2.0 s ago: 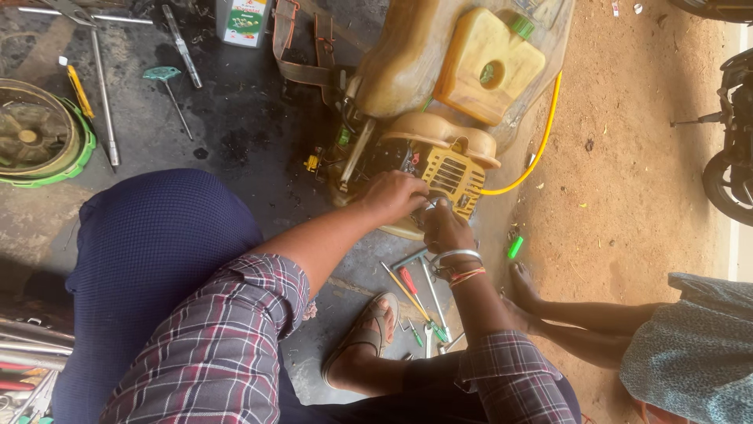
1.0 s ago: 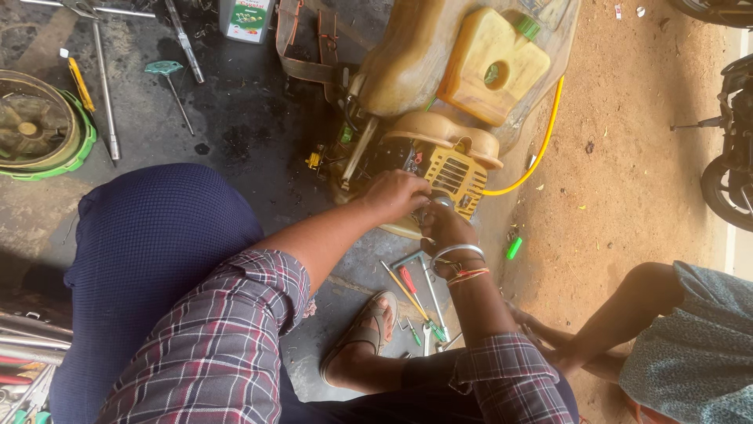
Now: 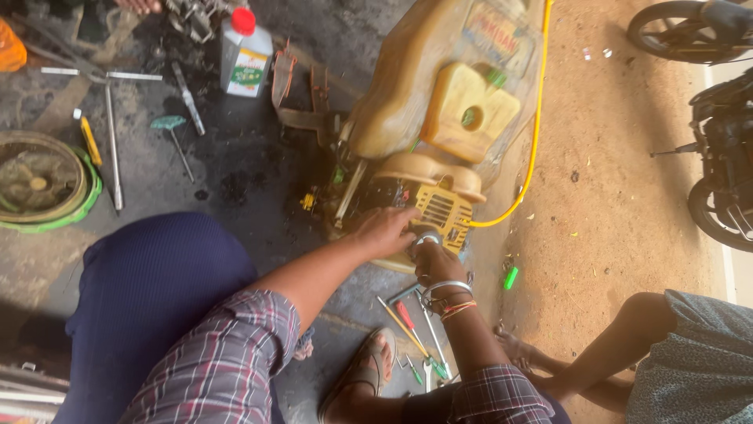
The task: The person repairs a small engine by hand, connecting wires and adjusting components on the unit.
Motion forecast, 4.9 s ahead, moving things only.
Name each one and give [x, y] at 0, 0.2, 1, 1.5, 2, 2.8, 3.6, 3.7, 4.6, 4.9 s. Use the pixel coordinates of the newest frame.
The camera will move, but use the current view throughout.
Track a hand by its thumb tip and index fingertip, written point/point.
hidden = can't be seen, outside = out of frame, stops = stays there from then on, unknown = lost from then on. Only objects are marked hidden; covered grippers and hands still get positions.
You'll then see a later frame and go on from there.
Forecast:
right hand: [417, 257]/[419, 255] [425, 250]/[425, 242] [426, 246]/[424, 238] [419, 238]/[411, 259] [419, 246]/[424, 232] [435, 244]/[424, 236] [418, 243]/[423, 238] [413, 240]/[425, 232] [431, 247]/[423, 239] [442, 244]/[437, 226]

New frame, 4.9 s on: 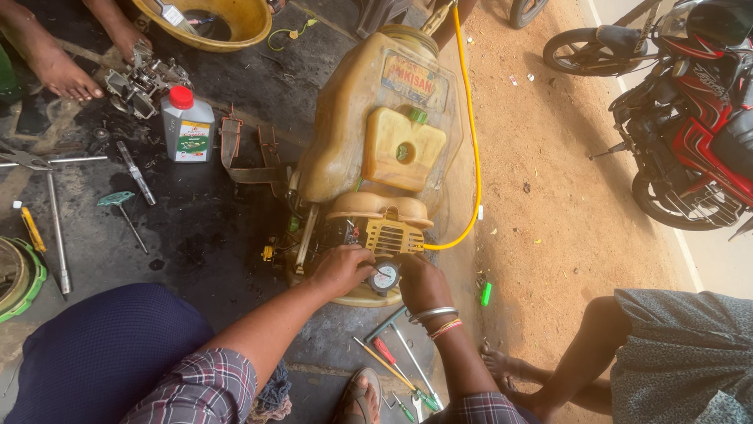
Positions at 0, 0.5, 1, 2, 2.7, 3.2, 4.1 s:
right hand: [399, 275]/[392, 258] [377, 268]/[379, 288] [382, 264]/[372, 290] [374, 290]/[383, 267] [375, 282]/[378, 265] [372, 280]/[364, 268] [381, 266]/[388, 292]

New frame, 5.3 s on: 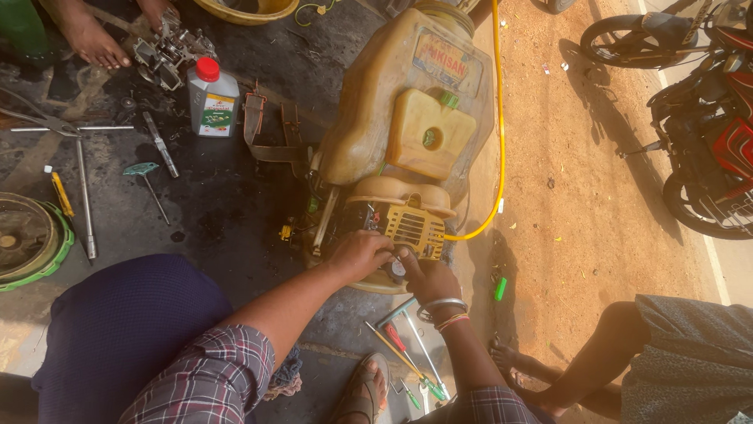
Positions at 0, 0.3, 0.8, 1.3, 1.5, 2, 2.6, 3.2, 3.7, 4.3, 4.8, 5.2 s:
right hand: [403, 261]/[418, 279] [397, 265]/[400, 266] [401, 257]/[397, 281] [392, 272]/[397, 252] [396, 265]/[403, 280] [415, 250]/[407, 273] [403, 268]/[395, 246] [414, 266]/[407, 255] [409, 257]/[402, 264] [391, 274]/[387, 278] [411, 266]/[405, 265] [399, 278]/[397, 269]

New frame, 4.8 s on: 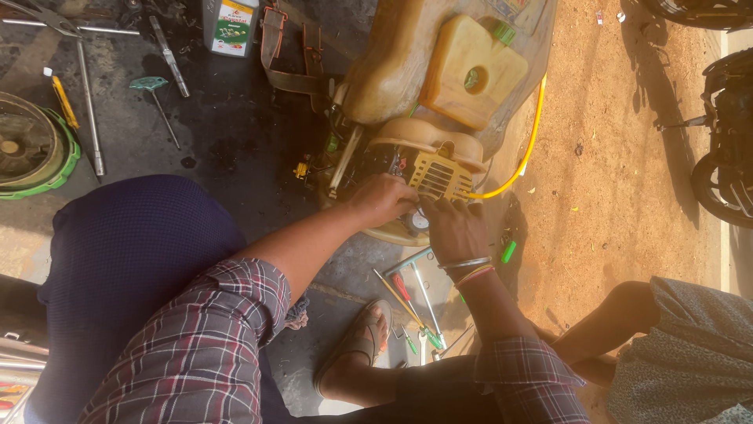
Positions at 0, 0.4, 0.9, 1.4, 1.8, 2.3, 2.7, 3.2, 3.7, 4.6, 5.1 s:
right hand: [432, 218]/[425, 216] [412, 230]/[411, 221] [428, 218]/[424, 205] [431, 221]/[426, 210] [408, 217]/[402, 222] [423, 220]/[421, 204] [410, 219]/[402, 223] [400, 247]/[403, 230] [413, 216]/[421, 211] [415, 222]/[406, 212] [428, 222]/[426, 217]

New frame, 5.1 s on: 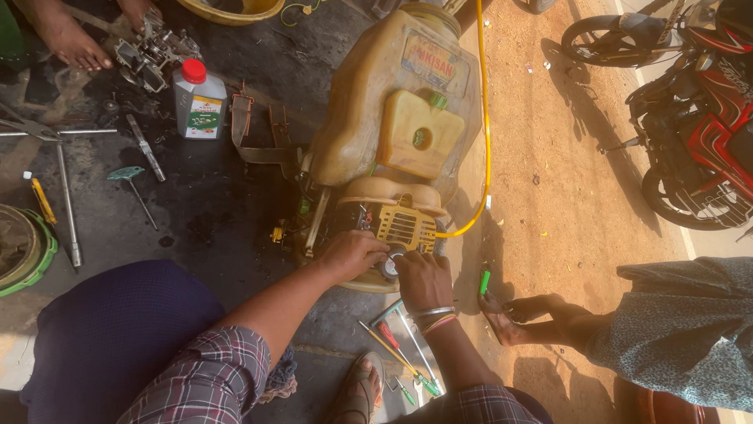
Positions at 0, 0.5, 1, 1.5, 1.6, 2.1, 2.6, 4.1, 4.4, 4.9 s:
right hand: [400, 270]/[398, 265] [403, 255]/[387, 264] [377, 275]/[391, 254] [399, 263]/[395, 248] [388, 262]/[391, 251] [399, 249]/[385, 271] [388, 265]/[384, 252] [387, 267]/[379, 258] [387, 267]/[377, 259] [404, 262]/[389, 245]

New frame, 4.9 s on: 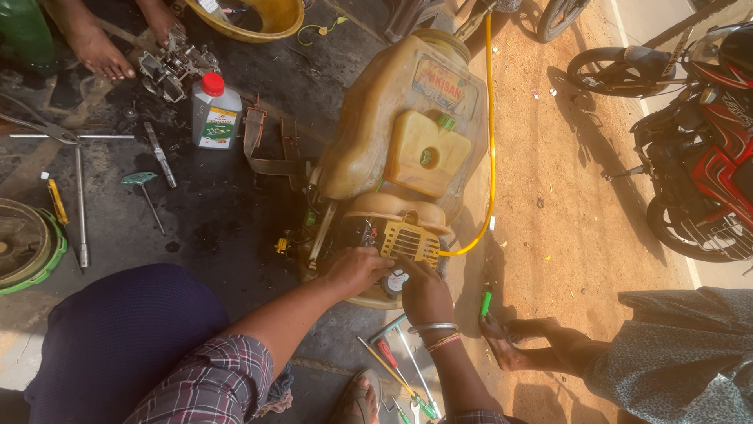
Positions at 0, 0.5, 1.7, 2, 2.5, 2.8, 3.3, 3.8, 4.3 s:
right hand: [408, 280]/[393, 263] [389, 287]/[378, 275] [390, 278]/[390, 271] [392, 279]/[388, 274] [401, 286]/[395, 278] [393, 281]/[391, 274] [395, 279]/[393, 266] [392, 286]/[391, 266] [399, 281]/[397, 280]

